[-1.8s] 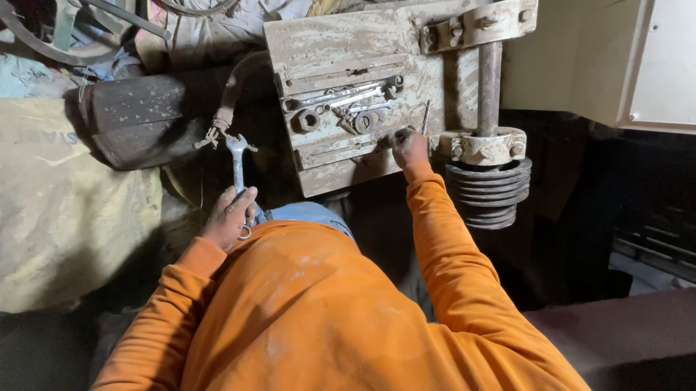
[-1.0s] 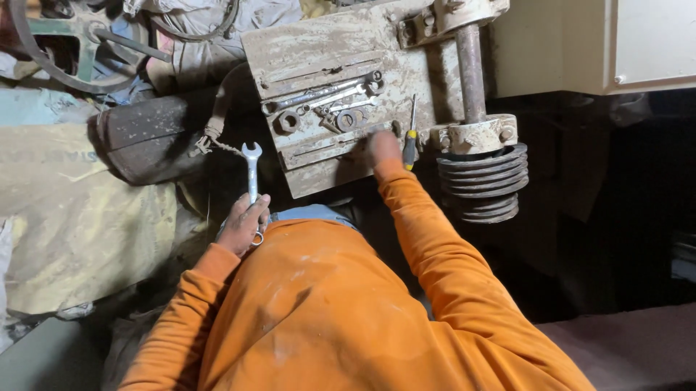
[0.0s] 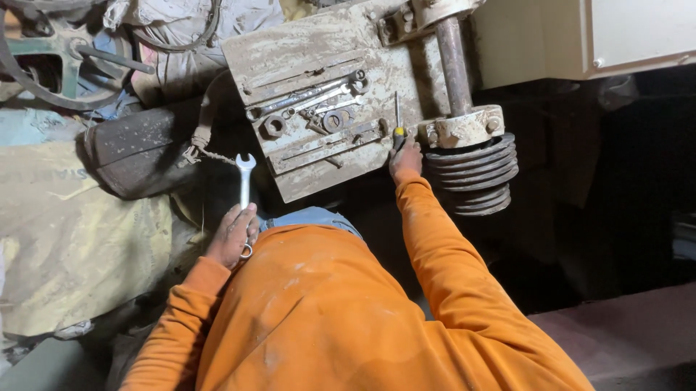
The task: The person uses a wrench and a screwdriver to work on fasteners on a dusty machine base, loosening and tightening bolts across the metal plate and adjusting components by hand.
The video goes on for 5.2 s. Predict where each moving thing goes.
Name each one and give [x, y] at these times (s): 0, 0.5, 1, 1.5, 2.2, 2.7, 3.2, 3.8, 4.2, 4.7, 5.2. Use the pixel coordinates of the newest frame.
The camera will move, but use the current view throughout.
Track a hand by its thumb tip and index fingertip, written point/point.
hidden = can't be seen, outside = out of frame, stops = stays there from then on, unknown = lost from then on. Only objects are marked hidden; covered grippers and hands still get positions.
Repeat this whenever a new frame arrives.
silver combination wrench: [245, 201] [285, 191] [263, 178] [256, 168] [244, 161] [252, 163] [270, 160] [285, 172] [291, 178] [293, 178] [314, 178]
screwdriver with yellow and gray handle: [399, 131] [380, 166] [344, 161] [349, 134] [344, 131] [351, 133] [338, 143] [390, 147] [354, 140] [380, 126] [367, 162]
left hand: [252, 206]/[249, 220] [281, 196]/[279, 205] [257, 183]/[259, 188] [251, 173]/[246, 180] [233, 167]/[237, 171] [244, 171]/[247, 172] [270, 166]/[271, 158] [289, 177]/[280, 168] [293, 186]/[287, 174] [295, 190]/[290, 185] [317, 194]/[311, 184]
right hand: [391, 150]/[411, 135] [383, 186]/[388, 170] [338, 176]/[340, 171] [342, 146]/[345, 145] [343, 139]/[346, 136] [347, 137]/[348, 139] [339, 146]/[342, 146] [390, 153]/[393, 148] [360, 145]/[366, 150] [377, 129]/[383, 137] [368, 182]/[367, 168]

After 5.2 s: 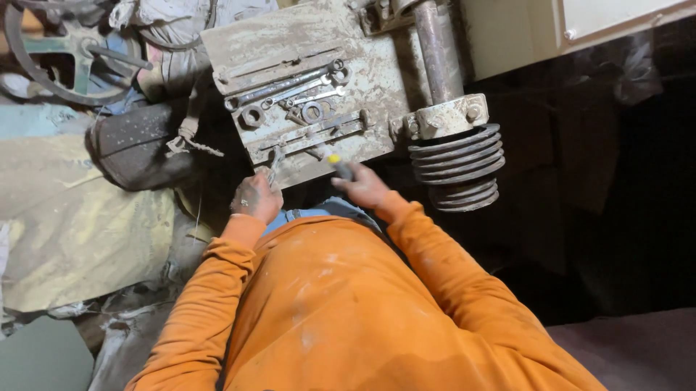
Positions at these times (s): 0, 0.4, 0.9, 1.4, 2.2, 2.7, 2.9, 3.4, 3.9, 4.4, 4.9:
silver combination wrench: [272, 174] [278, 176] [279, 178] [281, 174] [281, 176] [279, 176] [278, 178] [279, 176] [299, 165] [282, 179] [296, 180]
screwdriver with yellow and gray handle: [334, 160] [366, 139] [376, 134] [369, 130] [367, 133] [350, 137] [363, 136] [368, 158] [378, 115] [376, 111] [369, 109]
left hand: [274, 190]/[270, 180] [282, 191]/[275, 183] [281, 190]/[275, 178] [283, 189]/[277, 178] [281, 189]/[275, 178] [281, 189]/[276, 179] [280, 191]/[275, 185] [279, 189]/[278, 179] [296, 171]/[297, 164] [278, 183]/[280, 178] [291, 188]/[290, 189]
right hand: [334, 181]/[337, 167] [358, 154]/[367, 157] [364, 145]/[371, 150] [361, 142]/[367, 146] [364, 143]/[366, 150] [348, 148]/[352, 148] [362, 147]/[367, 146] [374, 168]/[378, 160] [384, 111]/[387, 112] [377, 106]/[382, 110] [365, 106]/[373, 103]

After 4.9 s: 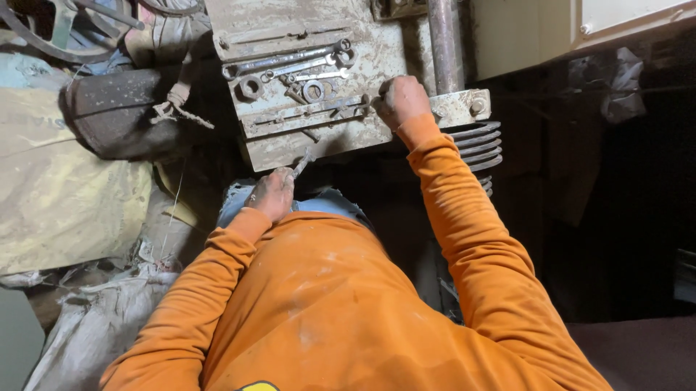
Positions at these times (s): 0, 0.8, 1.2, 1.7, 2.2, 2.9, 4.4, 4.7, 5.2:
silver combination wrench: [297, 171] [293, 181] [293, 172] [288, 161] [278, 171] [275, 146] [78, 160] [74, 157] [72, 152]
screwdriver with yellow and gray handle: [377, 102] [378, 78] [372, 91] [379, 84] [367, 95] [352, 101] [287, 127] [276, 116] [238, 117]
left hand: [291, 178]/[290, 180] [288, 185]/[289, 184] [287, 177]/[289, 175] [287, 162]/[286, 160] [281, 168]/[279, 170] [269, 152]/[265, 143] [69, 163]/[77, 172] stops
right hand: [374, 99]/[382, 97] [389, 72]/[395, 71] [371, 87]/[380, 82] [378, 80]/[388, 76] [371, 94]/[376, 90] [365, 102]/[364, 99] [288, 139]/[299, 134] [278, 117]/[285, 125] [241, 121]/[256, 118]

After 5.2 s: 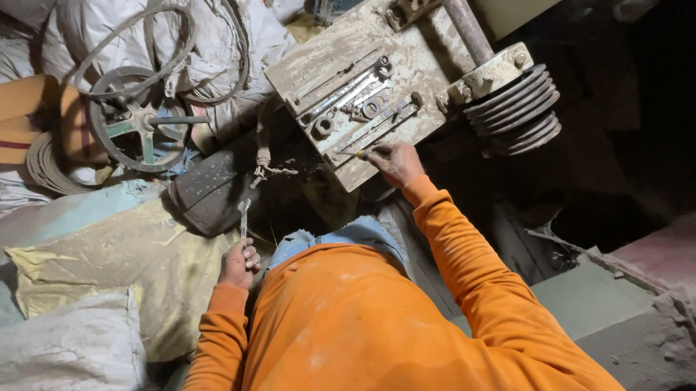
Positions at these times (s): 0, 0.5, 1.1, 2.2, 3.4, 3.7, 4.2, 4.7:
silver combination wrench: [244, 230] [252, 218] [259, 226] [270, 217] [274, 217] [277, 217] [276, 218] [276, 225]
screwdriver with yellow and gray handle: [362, 155] [341, 156] [362, 151] [347, 146] [359, 157] [351, 161] [363, 173] [358, 194]
left hand: [243, 238]/[251, 242] [252, 227]/[257, 231] [259, 232]/[265, 238] [272, 225]/[274, 233] [275, 223]/[279, 231] [277, 223]/[281, 230] [276, 224]/[281, 230] [277, 231]/[282, 236]
right hand: [368, 158]/[373, 150] [353, 145]/[359, 149] [361, 149]/[373, 148] [346, 140]/[363, 139] [361, 149]/[366, 148] [355, 158]/[362, 156] [366, 191]/[371, 180] [358, 211]/[364, 207]

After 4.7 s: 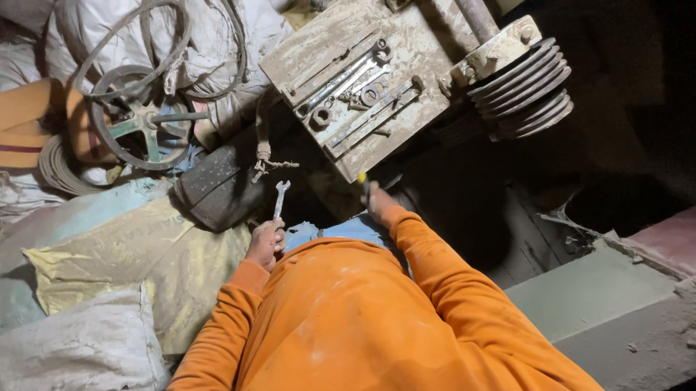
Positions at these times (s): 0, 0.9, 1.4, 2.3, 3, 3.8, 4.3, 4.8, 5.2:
silver combination wrench: [277, 212] [281, 205] [290, 200] [340, 182] [353, 183] [352, 181] [350, 189] [344, 199] [338, 190]
screwdriver with yellow and gray handle: [363, 178] [374, 154] [376, 151] [443, 108] [463, 95] [461, 113] [443, 134] [444, 128] [456, 132]
left hand: [279, 218]/[284, 222] [281, 213]/[284, 222] [289, 211]/[294, 218] [343, 192]/[348, 200] [358, 192]/[363, 197] [356, 192]/[361, 198] [353, 196]/[356, 203] [346, 206]/[348, 215] [339, 197]/[341, 204]
right hand: [364, 196]/[370, 191] [380, 167]/[387, 162] [385, 163]/[393, 159] [449, 124]/[450, 115] [468, 119]/[463, 97] [466, 129]/[465, 115] [446, 151]/[453, 151] [442, 145]/[448, 149] [451, 148]/[455, 152]

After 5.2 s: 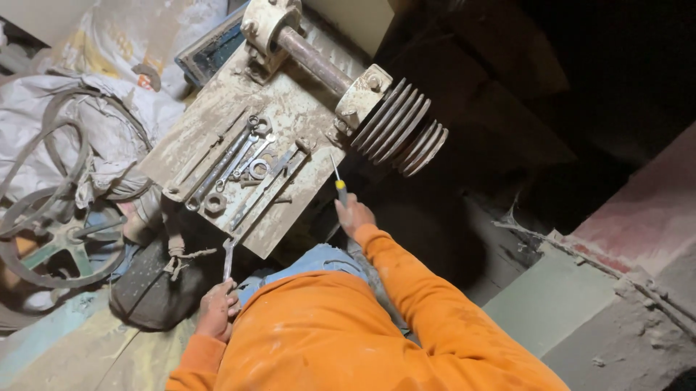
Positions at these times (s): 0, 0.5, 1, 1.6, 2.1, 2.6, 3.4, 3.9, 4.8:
silver combination wrench: [227, 272] [222, 275] [217, 277] [239, 269] [232, 271] [238, 273] [252, 279] [260, 288] [243, 302]
screwdriver with yellow and gray handle: [340, 185] [338, 181] [370, 173] [361, 175] [367, 168] [346, 173] [309, 181] [327, 201] [300, 243]
left hand: [229, 279]/[234, 284] [224, 284]/[229, 290] [218, 285]/[223, 291] [239, 279]/[244, 283] [234, 282]/[240, 286] [240, 282]/[246, 287] [259, 282]/[266, 288] [268, 294]/[271, 304] [250, 309]/[254, 321]
right hand: [337, 201]/[347, 202] [333, 196]/[344, 200] [362, 189]/[371, 193] [357, 190]/[366, 189] [361, 178]/[369, 183] [370, 167]/[372, 170] [315, 198]/[319, 186] [335, 216]/[336, 206] [316, 251]/[314, 240]

